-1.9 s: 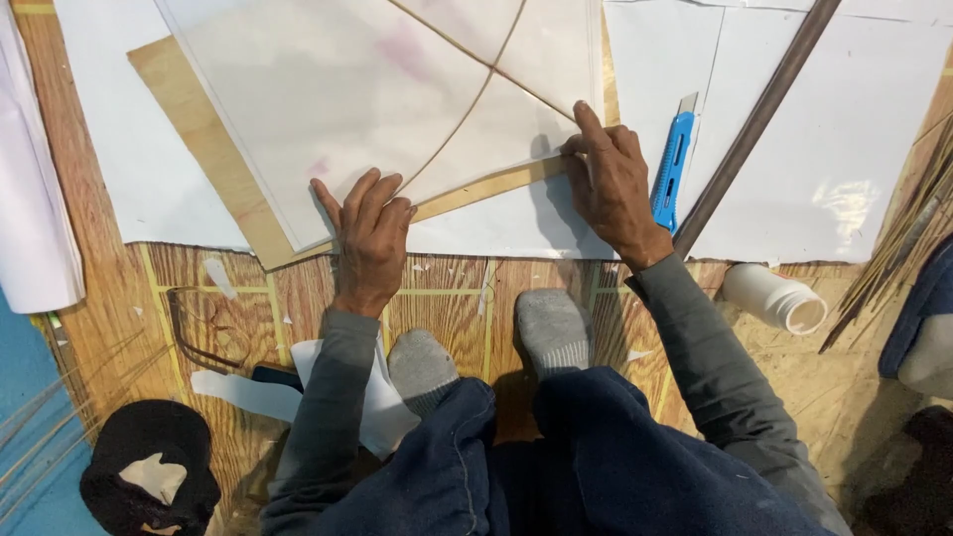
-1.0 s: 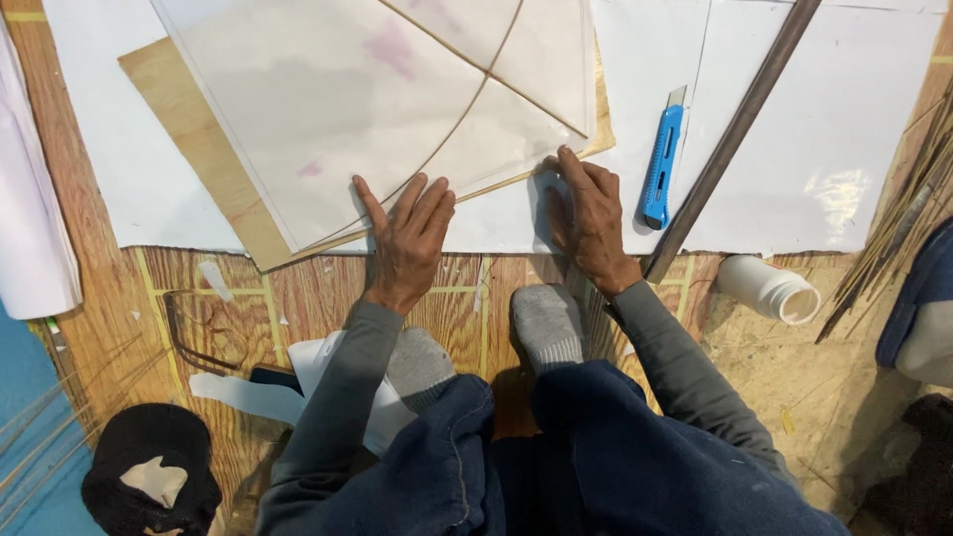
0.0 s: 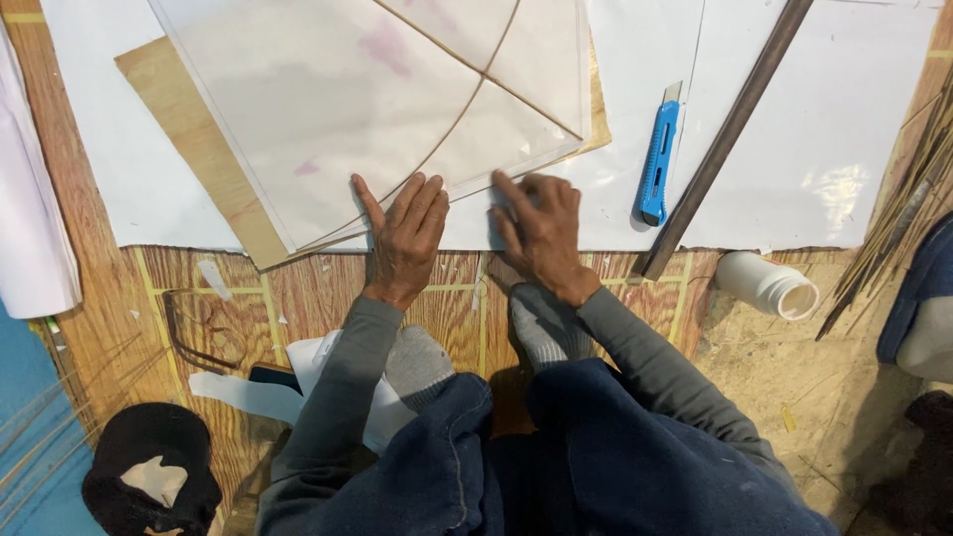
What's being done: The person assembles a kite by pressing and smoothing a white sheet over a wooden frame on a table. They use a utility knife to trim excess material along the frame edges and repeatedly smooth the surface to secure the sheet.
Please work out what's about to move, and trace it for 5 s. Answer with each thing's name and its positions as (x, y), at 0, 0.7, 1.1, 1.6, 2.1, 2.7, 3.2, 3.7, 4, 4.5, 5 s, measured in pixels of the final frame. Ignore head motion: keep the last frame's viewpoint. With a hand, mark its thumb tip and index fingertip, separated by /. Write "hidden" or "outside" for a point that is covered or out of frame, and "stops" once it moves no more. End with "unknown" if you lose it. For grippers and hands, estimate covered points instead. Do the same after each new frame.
right hand: (497, 210)/(493, 176) (575, 175)/(579, 151) (493, 231)/(479, 188) (573, 191)/(576, 152) (562, 188)/(563, 152) (754, 296)/(799, 298) (740, 298)/(824, 276) (638, 208)/(640, 182) (595, 172)/(576, 159) (570, 182)/(551, 175) (538, 191)/(519, 168)

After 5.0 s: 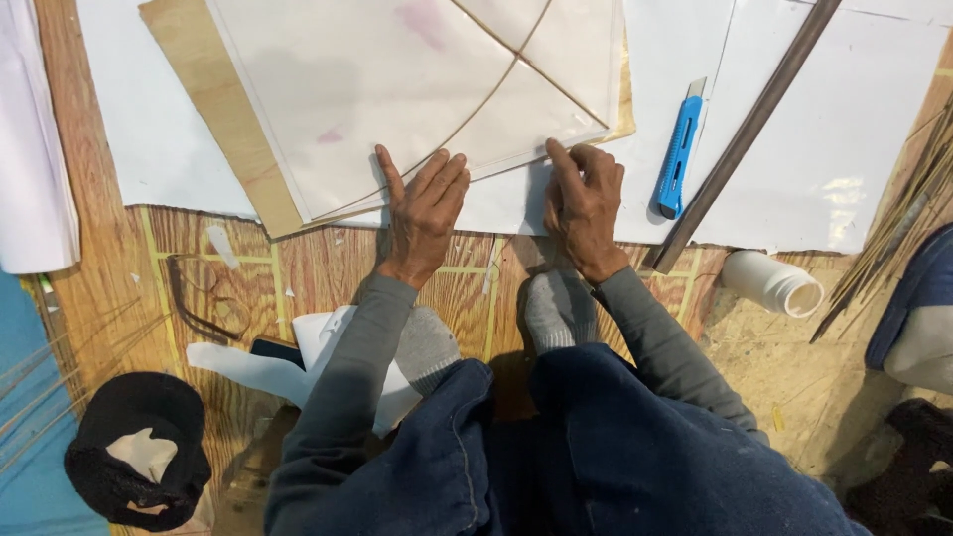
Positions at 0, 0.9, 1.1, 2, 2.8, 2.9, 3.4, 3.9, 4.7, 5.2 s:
left hand: (464, 185)/(468, 175) (466, 185)/(468, 176) (466, 184)/(468, 175) (466, 186)/(469, 176) (467, 184)/(470, 177) (468, 185)/(470, 176) (467, 183)/(469, 174) (463, 185)/(464, 175) (384, 197)/(378, 176) (376, 205)/(378, 179)
right hand: (564, 173)/(548, 148) (574, 173)/(577, 137) (613, 171)/(623, 137) (542, 196)/(547, 152) (614, 174)/(619, 139) (594, 172)/(604, 138) (485, 213)/(482, 175) (776, 269)/(803, 267) (753, 294)/(852, 273) (777, 284)/(807, 297)

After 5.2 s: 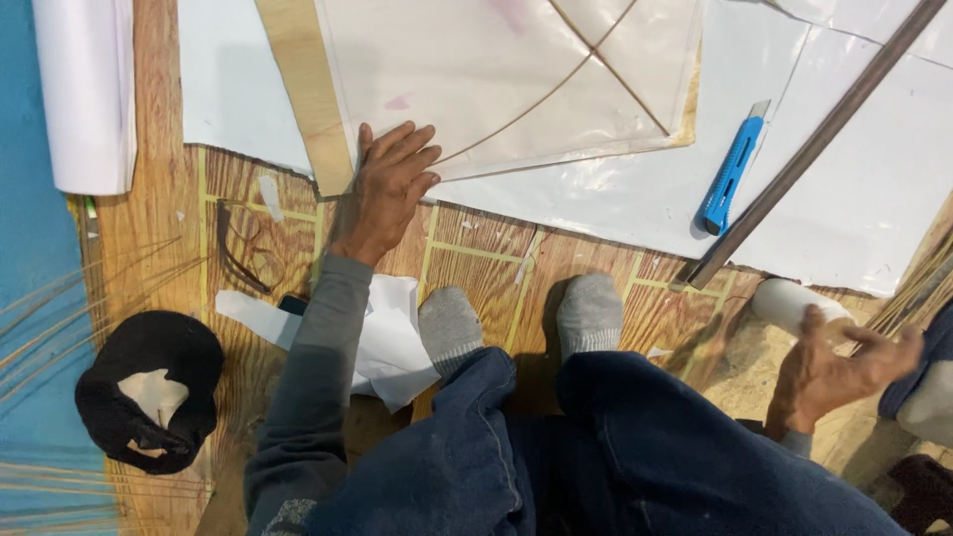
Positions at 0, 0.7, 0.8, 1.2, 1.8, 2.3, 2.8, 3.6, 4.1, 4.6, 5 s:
right hand: (823, 307)/(847, 325) (468, 216)/(462, 167) (458, 218)/(450, 170) (526, 197)/(530, 154) (731, 235)/(753, 216) (817, 306)/(931, 331) (796, 306)/(837, 302) (745, 264)/(764, 252) (538, 206)/(545, 159) (506, 205)/(515, 159) (458, 225)/(453, 178)

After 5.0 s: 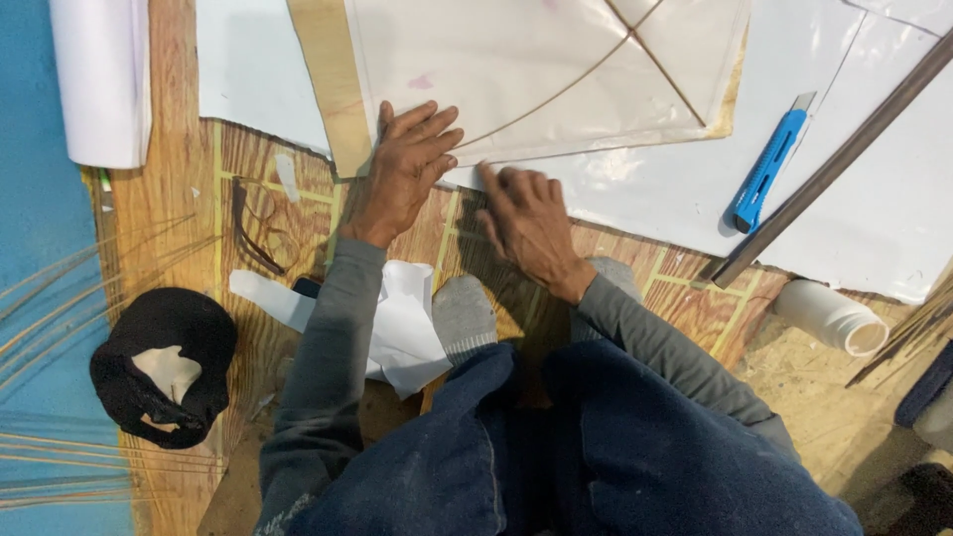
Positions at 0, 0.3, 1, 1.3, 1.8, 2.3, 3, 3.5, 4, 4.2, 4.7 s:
left hand: (459, 159)/(463, 133) (460, 159)/(465, 135) (459, 159)/(463, 134) (460, 159)/(465, 134) (460, 157)/(465, 133) (421, 157)/(431, 129) (383, 167)/(387, 132) (379, 162)/(388, 131) (367, 151)/(385, 127) (363, 152)/(379, 129) (359, 152)/(375, 125)
right hand: (480, 213)/(477, 164) (497, 202)/(504, 157) (617, 181)/(645, 134) (488, 208)/(493, 159) (669, 180)/(692, 136) (831, 322)/(877, 333) (807, 318)/(895, 318) (811, 317)/(906, 318) (721, 202)/(714, 159) (513, 197)/(483, 175) (375, 176)/(366, 163)

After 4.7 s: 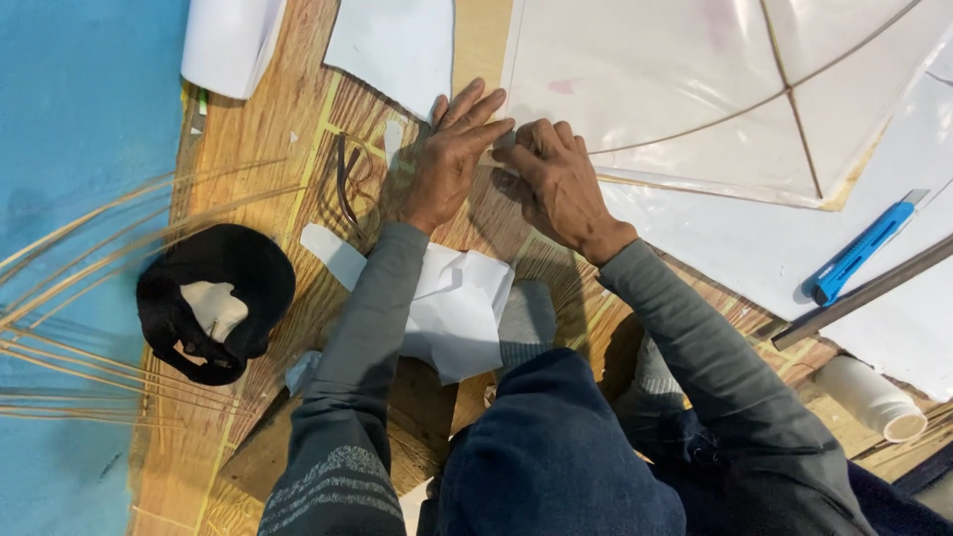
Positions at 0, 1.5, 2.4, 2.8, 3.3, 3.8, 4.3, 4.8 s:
left hand: (490, 141)/(514, 119) (483, 136)/(513, 120) (491, 137)/(516, 119) (492, 139)/(517, 118) (493, 138)/(520, 116) (492, 138)/(517, 118) (495, 137)/(519, 117) (558, 170)/(562, 127)
right hand: (503, 170)/(499, 156) (550, 205)/(548, 166) (578, 214)/(580, 169) (531, 209)/(533, 159) (633, 203)/(639, 167) (567, 206)/(586, 167) (496, 197)/(496, 156) (652, 182)/(724, 144)

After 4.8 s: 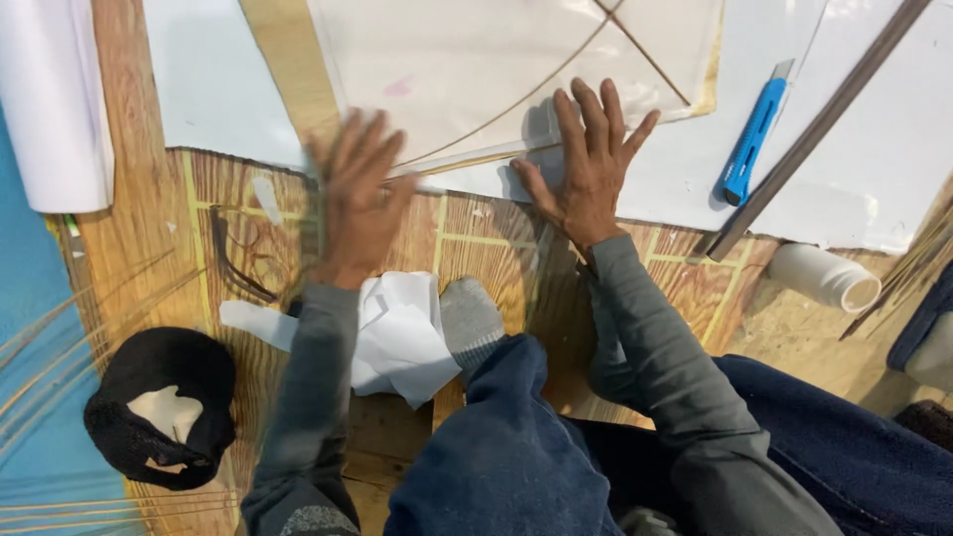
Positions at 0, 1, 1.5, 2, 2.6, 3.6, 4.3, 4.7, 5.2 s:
left hand: (419, 175)/(404, 135) (533, 148)/(529, 141) (531, 134)/(521, 148) (530, 145)/(535, 108) (577, 134)/(578, 110) (557, 123)/(575, 103) (547, 236)/(547, 176) (498, 226)/(444, 160) (470, 212)/(424, 156)
right hand: (513, 155)/(558, 97) (613, 128)/(664, 85) (635, 123)/(695, 81) (658, 112)/(724, 68) (689, 99)/(733, 65) (727, 76)/(748, 44) (639, 21)/outside (639, 30)/outside (664, 1)/outside

